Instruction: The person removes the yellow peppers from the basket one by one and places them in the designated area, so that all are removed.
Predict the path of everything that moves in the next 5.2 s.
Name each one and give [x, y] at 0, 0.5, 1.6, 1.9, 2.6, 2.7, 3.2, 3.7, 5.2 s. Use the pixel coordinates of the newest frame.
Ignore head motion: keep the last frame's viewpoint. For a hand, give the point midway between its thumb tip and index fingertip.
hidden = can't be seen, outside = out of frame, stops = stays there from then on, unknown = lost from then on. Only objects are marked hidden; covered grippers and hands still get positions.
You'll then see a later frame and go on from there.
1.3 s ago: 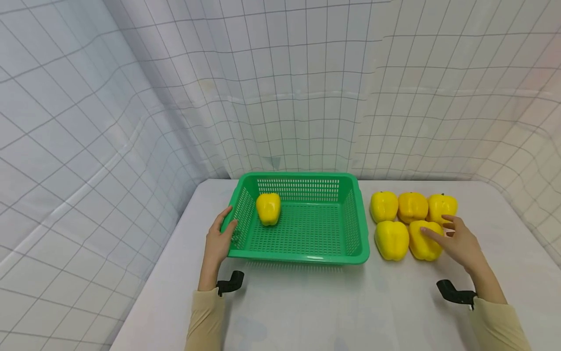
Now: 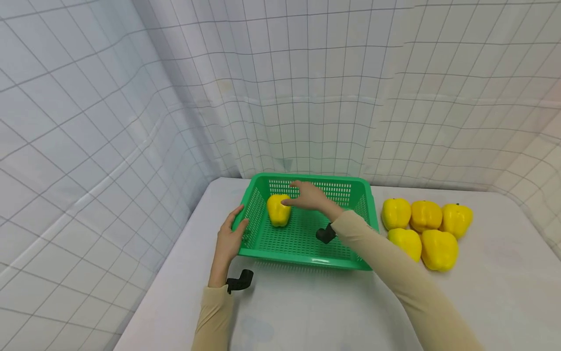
yellow bell pepper: [279, 210] [278, 210] [292, 215] [297, 217] [308, 221] [309, 220] [312, 209] [325, 203] [454, 219]
right hand: [276, 194] [264, 201] [277, 209] [282, 213] [292, 216] [292, 214] [296, 205] [310, 197] [446, 210]

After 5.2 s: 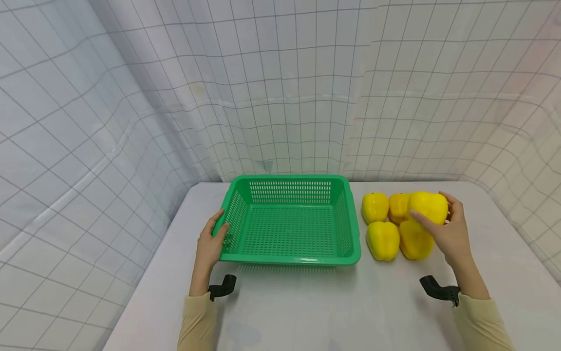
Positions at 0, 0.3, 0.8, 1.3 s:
yellow bell pepper: [428, 210] [444, 216] [454, 233] [449, 239]
right hand: [420, 202] [436, 207] [446, 222] [444, 231]

